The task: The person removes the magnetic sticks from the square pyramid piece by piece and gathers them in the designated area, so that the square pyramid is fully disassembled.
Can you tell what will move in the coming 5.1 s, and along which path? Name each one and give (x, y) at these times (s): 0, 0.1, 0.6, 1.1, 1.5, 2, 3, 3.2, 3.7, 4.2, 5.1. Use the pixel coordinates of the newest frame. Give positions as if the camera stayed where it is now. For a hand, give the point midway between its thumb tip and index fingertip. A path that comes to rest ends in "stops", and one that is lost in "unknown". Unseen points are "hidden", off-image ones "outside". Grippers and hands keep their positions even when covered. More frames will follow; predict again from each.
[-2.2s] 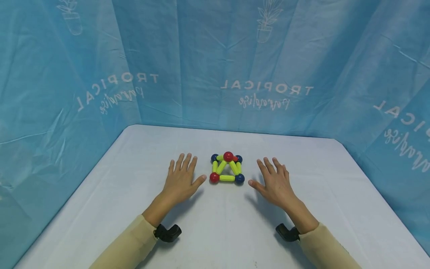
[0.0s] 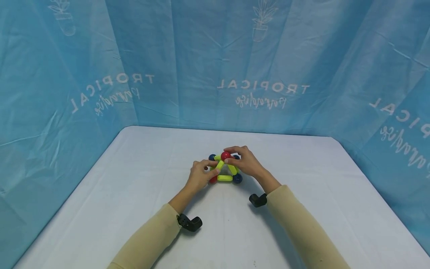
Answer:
magnetic stick-and-ball frame: (225, 170) (225, 169) (226, 171) (227, 176) (228, 181) (228, 182) (228, 182) stops
red magnetic ball: (226, 156) (226, 156) (227, 157) (229, 163) (229, 167) (229, 168) stops
yellow-green magnetic stick: (218, 158) (218, 157) (219, 159) (220, 164) (220, 168) (220, 170) (222, 170) (221, 170) (221, 170) (219, 173) (219, 176)
yellow-green magnetic stick: (219, 167) (219, 166) (220, 168) (222, 173) (222, 178) (222, 179) (213, 184) (208, 186) (202, 194) (206, 199) (213, 207)
left hand: (214, 166) (214, 167) (216, 169) (217, 175) (218, 180) (218, 180) (210, 185) (207, 187) (202, 193) (205, 199) (207, 181)
right hand: (220, 156) (220, 155) (220, 157) (222, 163) (223, 167) (222, 168) (223, 168) (223, 168) (223, 168) (224, 170) (223, 172)

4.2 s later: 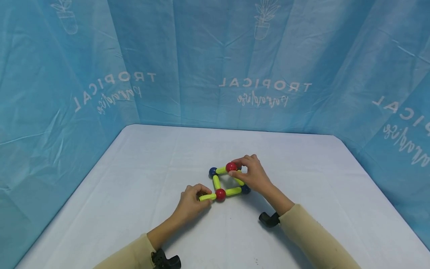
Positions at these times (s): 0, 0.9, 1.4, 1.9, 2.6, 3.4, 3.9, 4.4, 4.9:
red magnetic ball: (231, 167) (231, 169) (232, 170) (232, 170) (233, 168) (235, 168) (236, 169) (236, 163) (237, 160)
yellow-green magnetic stick: (221, 171) (221, 174) (221, 173) (221, 174) (221, 173) (202, 177) (201, 183) (203, 198) (207, 206)
yellow-green magnetic stick: (208, 197) (215, 205) (215, 206) (216, 207) (219, 208) (223, 209) (226, 210) (239, 215) (247, 215)
left hand: (207, 197) (209, 179) (220, 174) (220, 174) (217, 173) (200, 176) (197, 183) (199, 198) (205, 192)
right hand: (226, 168) (224, 170) (224, 170) (224, 171) (226, 168) (228, 169) (228, 168) (230, 162) (230, 159)

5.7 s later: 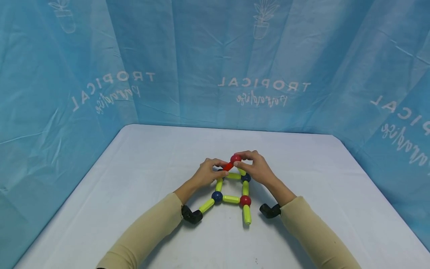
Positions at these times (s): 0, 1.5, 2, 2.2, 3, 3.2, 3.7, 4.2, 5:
magnetic stick-and-ball frame: (232, 188) (228, 188) (218, 188) (215, 186) (214, 187) (214, 187) (212, 187) (212, 188) (211, 190)
red magnetic ball: (236, 160) (244, 158) (251, 165) (252, 171) (251, 175) (250, 175) (250, 177) (249, 177) (250, 162)
red magnetic stick: (228, 167) (203, 172) (192, 173) (190, 172) (188, 171) (188, 172) (187, 171) (187, 172) (185, 174)
yellow-green magnetic stick: (207, 205) (205, 210) (196, 212) (193, 210) (188, 212) (188, 212) hidden hidden hidden
yellow-green magnetic stick: (247, 214) (246, 213) (237, 211) (234, 210) (231, 211) (230, 211) (230, 211) (228, 212) (227, 215)
left hand: (224, 169) (204, 173) (193, 174) (191, 173) (227, 168) (230, 172) (231, 175) stops
right hand: (229, 159) (238, 157) (245, 164) (246, 169) (245, 175) (245, 175) (244, 176) (243, 177) (245, 162)

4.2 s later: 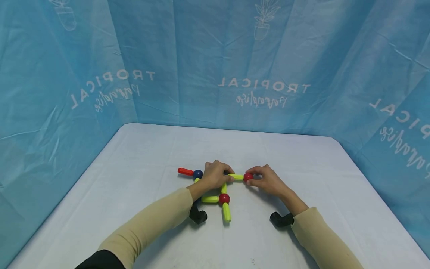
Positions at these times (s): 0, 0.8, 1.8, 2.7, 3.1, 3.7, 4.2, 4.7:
magnetic stick-and-ball frame: (210, 188) (209, 190) (209, 191) (227, 193) (227, 193) (228, 192) (227, 191) (228, 195)
red magnetic ball: (248, 177) (249, 162) (244, 147) stops
red magnetic stick: (185, 172) (184, 174) (184, 174) (203, 176) (203, 176) (204, 175) (202, 175) (203, 179)
yellow-green magnetic stick: (226, 212) (225, 215) (225, 216) (246, 219) (246, 219) (246, 219) (244, 219) (245, 223)
left hand: (229, 176) (228, 178) (228, 178) (240, 172) (205, 165) (195, 171) (197, 173) (199, 179)
right hand: (242, 178) (244, 162) (240, 146) (252, 151) (231, 160) (210, 172) (209, 176) (210, 180)

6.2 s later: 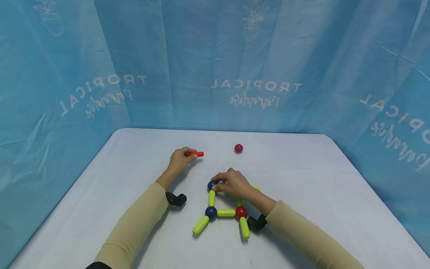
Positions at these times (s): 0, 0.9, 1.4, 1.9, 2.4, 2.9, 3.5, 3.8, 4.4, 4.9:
magnetic stick-and-ball frame: (226, 200) (232, 193) (242, 192) (243, 198) stops
red magnetic stick: (197, 154) (202, 147) stops
yellow-green magnetic stick: (201, 225) (205, 212) (209, 188) (211, 185) (211, 184) (211, 184) (210, 185) (210, 187) (197, 175) (200, 152)
yellow-green magnetic stick: (245, 228) (246, 223) (232, 219) (223, 220) stops
left hand: (192, 154) (198, 148) (198, 148) (198, 148) (197, 147) (205, 163) (206, 185) (205, 188) (194, 176) (195, 153)
right hand: (208, 184) (216, 177) (237, 175) (232, 179) (216, 187) stops

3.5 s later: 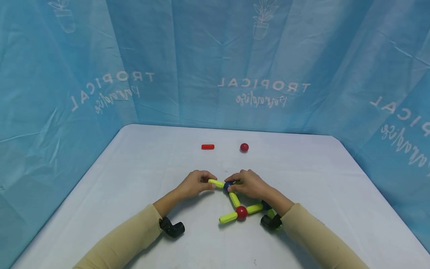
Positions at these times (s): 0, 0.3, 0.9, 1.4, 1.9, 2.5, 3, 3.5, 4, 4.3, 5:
yellow-green magnetic stick: (216, 183) (216, 186) (203, 173) (206, 151) stops
yellow-green magnetic stick: (228, 217) (228, 218) (229, 217) (229, 217) (223, 207) (223, 207) (223, 207) (219, 202) (216, 199) (215, 199) (193, 181)
left hand: (212, 183) (211, 186) (200, 174) (201, 151) (204, 149) (203, 150) (202, 149) (207, 175) (212, 199) (211, 199) (189, 179)
right hand: (222, 186) (222, 186) (223, 185) (223, 185) (222, 178) (229, 195) (229, 204) (226, 201) stops

